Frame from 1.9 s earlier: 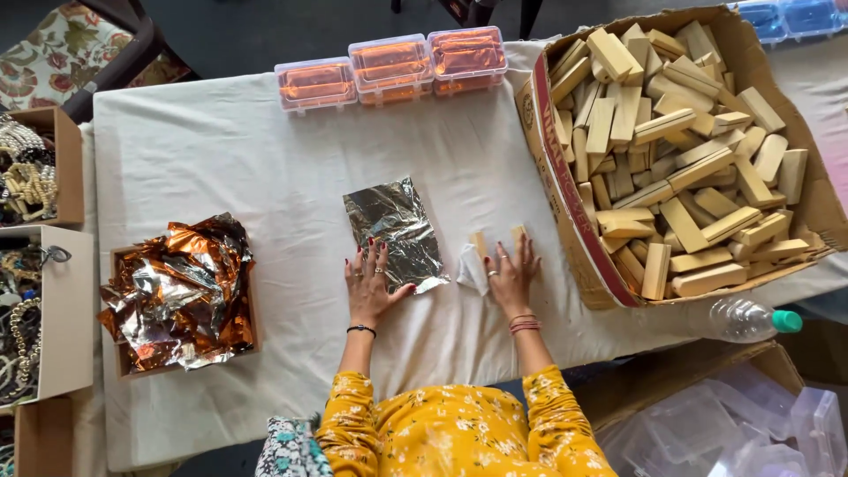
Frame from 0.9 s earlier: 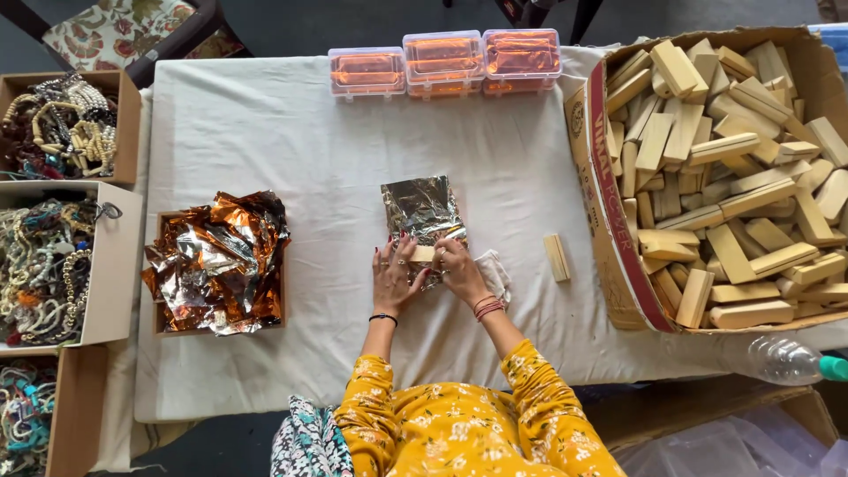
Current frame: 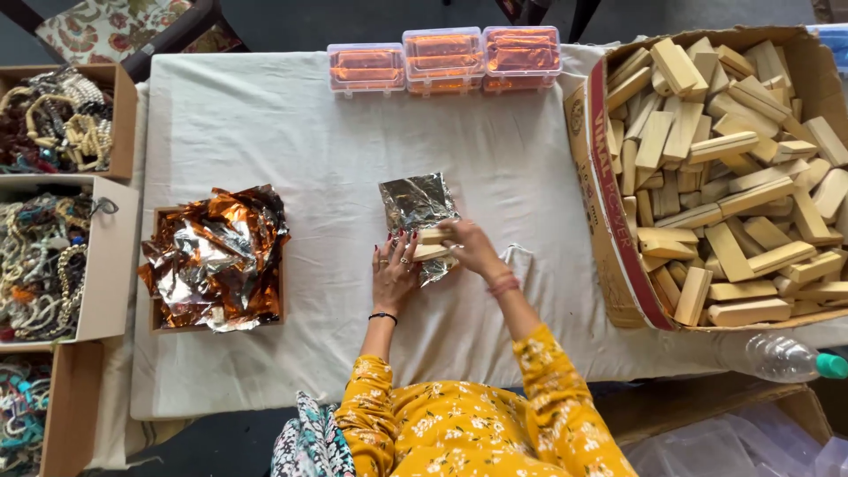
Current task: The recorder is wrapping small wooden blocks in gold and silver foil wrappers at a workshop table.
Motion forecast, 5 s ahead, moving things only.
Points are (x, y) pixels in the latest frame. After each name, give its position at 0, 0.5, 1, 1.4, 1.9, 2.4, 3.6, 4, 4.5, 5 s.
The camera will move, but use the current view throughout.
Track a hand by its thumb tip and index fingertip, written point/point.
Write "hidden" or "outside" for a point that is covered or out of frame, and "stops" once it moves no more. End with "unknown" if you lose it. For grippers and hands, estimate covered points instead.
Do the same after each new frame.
silver and orange foil wrapper: (419, 219) (419, 219) (419, 219) (419, 219) (421, 217) (422, 214) (416, 211) (422, 214) (431, 228) (433, 235)
small wooden block: (436, 235) (427, 242) (426, 245) (424, 246) (419, 246) hidden hidden hidden hidden hidden
left hand: (419, 261)/(415, 235) (420, 260)/(410, 236) (420, 259)/(410, 238) (430, 272)/(405, 233) (441, 294)/(409, 244) (424, 259)/(422, 254) (407, 235)/(394, 227) (405, 246)/(401, 226) (427, 268)/(422, 248) (431, 269)/(416, 242)
right hand: (447, 242)/(443, 224) (438, 251)/(428, 230) (437, 261)/(426, 237) (438, 260)/(427, 237) (440, 254)/(423, 240) (435, 244)/(432, 234) (436, 255)/(428, 229) (446, 247)/(433, 235) (446, 265)/(441, 247) (445, 262)/(448, 246)

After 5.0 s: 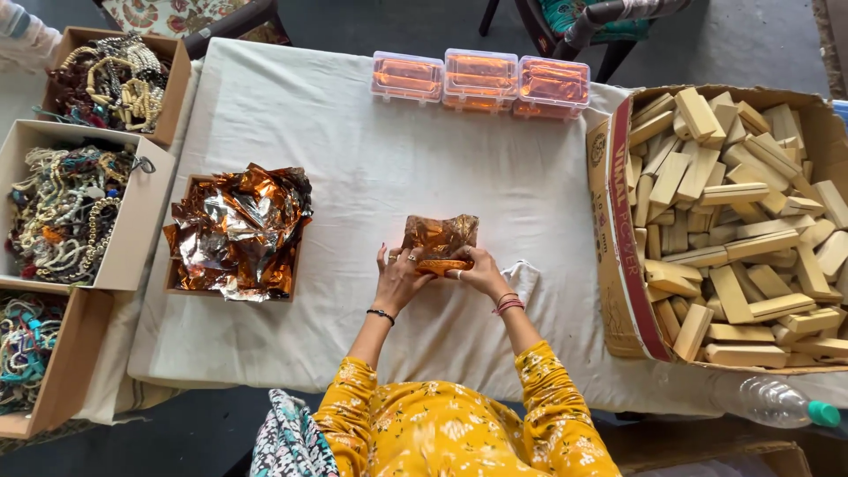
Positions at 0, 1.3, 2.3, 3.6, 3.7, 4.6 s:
left hand: (434, 276)/(423, 249) (426, 270)/(427, 247) (432, 247)/(428, 221) (424, 243)/(425, 220) (423, 243)/(425, 211) (426, 220)/(430, 212)
right hand: (448, 272)/(453, 257) (459, 260)/(463, 242) (447, 236)/(443, 229) (446, 229)/(444, 224) (448, 230)/(446, 225) (447, 238)/(443, 231)

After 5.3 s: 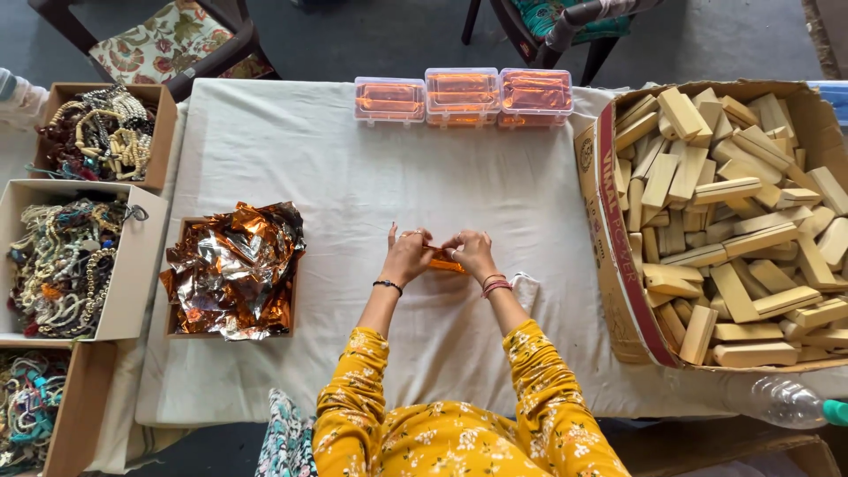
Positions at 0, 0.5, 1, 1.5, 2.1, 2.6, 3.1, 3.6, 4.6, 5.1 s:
silver and orange foil wrapper: (443, 260) (435, 263) (485, 236) (554, 241) stops
small wooden block: hidden hidden hidden hidden hidden hidden (692, 251) (713, 253) (462, 263) (423, 270)
small wooden block: hidden hidden hidden hidden hidden hidden (694, 259) (715, 260) (470, 265) (448, 273)
left hand: (430, 252)/(430, 243) (426, 271)/(429, 251) (432, 305)/(415, 274) (427, 306)/(412, 279) (424, 304)/(413, 278) (425, 303)/(414, 278) (426, 304)/(416, 281) (425, 306)/(416, 282) (436, 279)/(463, 291) (428, 284)/(421, 275)
right hand: (447, 250)/(444, 247) (440, 278)/(442, 255) (492, 254)/(499, 241) (564, 250)/(564, 251) (559, 267)/(577, 253) (670, 248)/(669, 245) (652, 253)/(727, 236) (719, 260)/(761, 247) (466, 261)/(473, 254) (458, 308)/(460, 283)

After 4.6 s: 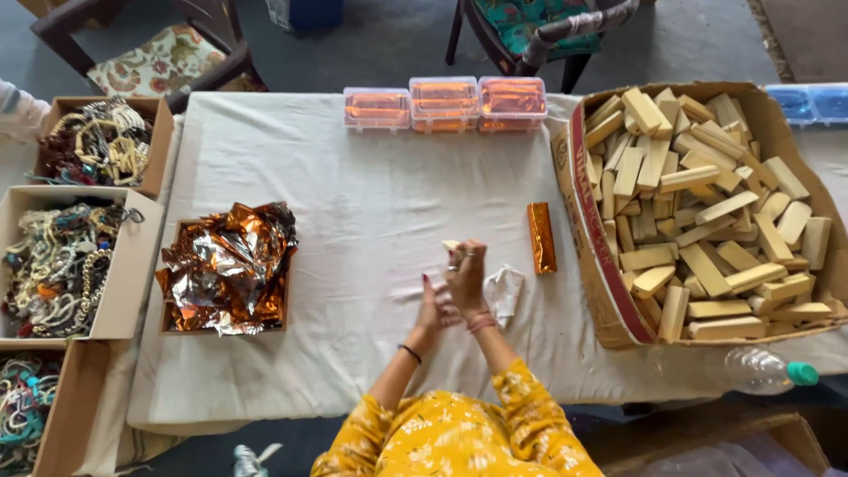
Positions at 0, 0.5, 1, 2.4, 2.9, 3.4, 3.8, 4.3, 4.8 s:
white wiping cloth: (505, 293) (505, 293) (498, 287) (438, 255) (421, 234) (417, 225) (413, 238) (435, 190) (451, 199)
small wooden block: (452, 249) (415, 263) (367, 258) stops
small wooden block: (458, 257) (438, 268) (438, 270) (421, 274) (440, 227) (432, 213) (427, 224) (427, 194) (449, 198)
left hand: (427, 273)/(453, 285) (419, 280)/(412, 273) (373, 269)/(368, 270) (406, 269)/(428, 252) (410, 222)/(431, 206) (414, 218)/(430, 204) (395, 222)/(425, 210) (407, 202)/(421, 180) (446, 218)/(441, 200)
right hand: (456, 251)/(461, 244) (449, 299)/(450, 274) (502, 311)/(496, 283) (445, 279)/(433, 259) (439, 257)/(431, 236) (431, 253)/(416, 228) (417, 256)/(410, 242) (439, 218)/(437, 197) (455, 209)/(463, 194)

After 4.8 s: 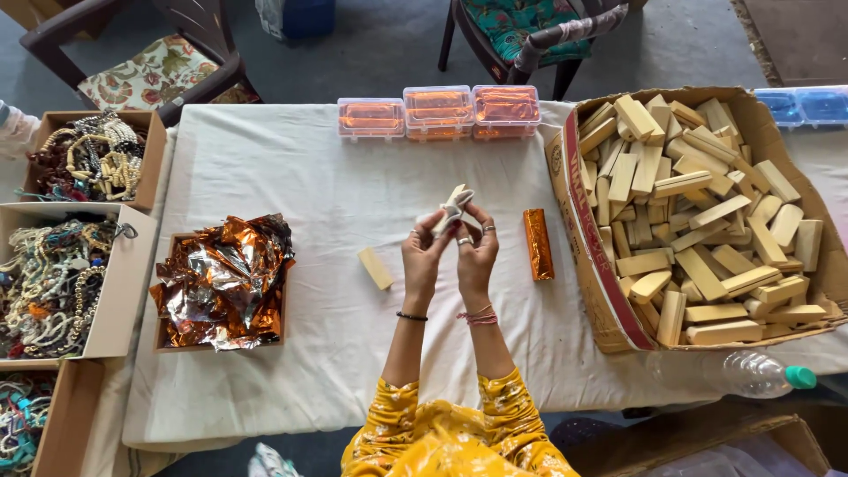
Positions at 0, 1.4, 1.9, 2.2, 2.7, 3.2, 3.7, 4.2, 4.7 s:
white wiping cloth: (453, 212) (430, 221) (448, 205) (432, 211) (441, 223) (449, 227) (454, 232) (447, 218) (458, 218)
small wooden block: (450, 209) (420, 224) (450, 222) (418, 216) (450, 220) (475, 238) (474, 255) (462, 237) (461, 236)
left hand: (448, 230)/(443, 212) (407, 228)/(418, 220) (458, 237)/(435, 212) (432, 226)/(397, 198) (448, 241)/(438, 203) (470, 257)/(472, 227) (483, 270)/(468, 234) (463, 266)/(450, 278) (450, 252)/(443, 271)
right hand: (457, 221)/(465, 206) (434, 228)/(432, 223) (470, 229)/(463, 216) (455, 232)/(442, 245) (477, 231)/(459, 217) (489, 230)/(477, 223) (492, 226)/(480, 218) (488, 226)/(475, 223) (488, 224)/(481, 216)

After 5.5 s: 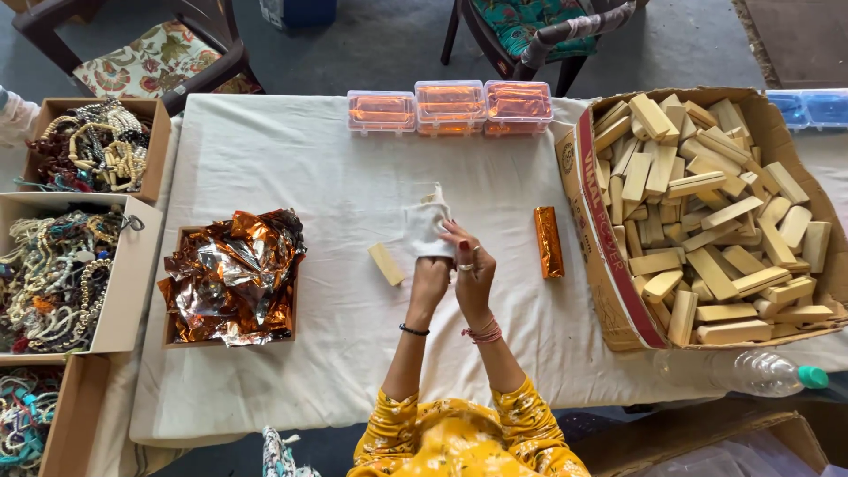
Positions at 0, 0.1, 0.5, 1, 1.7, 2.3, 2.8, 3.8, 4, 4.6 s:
white wiping cloth: (428, 227) (438, 229) (451, 221) (462, 225) (472, 226) (472, 233) (472, 207) (461, 223) (444, 233) (450, 235)
small wooden block: (433, 225) (445, 220) (470, 215) (463, 244) (484, 233) (463, 251) (462, 246) (473, 237) (471, 218) (459, 247)
left hand: (448, 248)/(456, 253) (449, 253)/(451, 260) (460, 247)/(446, 240) (459, 257)/(447, 252) (483, 271)/(440, 245) (467, 262)/(451, 238) (453, 244)/(463, 251) (472, 258)/(468, 236) (469, 256)/(461, 258) (452, 251)/(433, 241)
right hand: (459, 242)/(442, 235) (468, 237)/(461, 229) (470, 232)/(461, 224) (490, 224)/(476, 220) (509, 223)/(488, 214) (488, 228)/(477, 249) (481, 235)/(477, 227) (496, 220)/(485, 213) (481, 229)/(464, 220) (493, 236)/(461, 226)

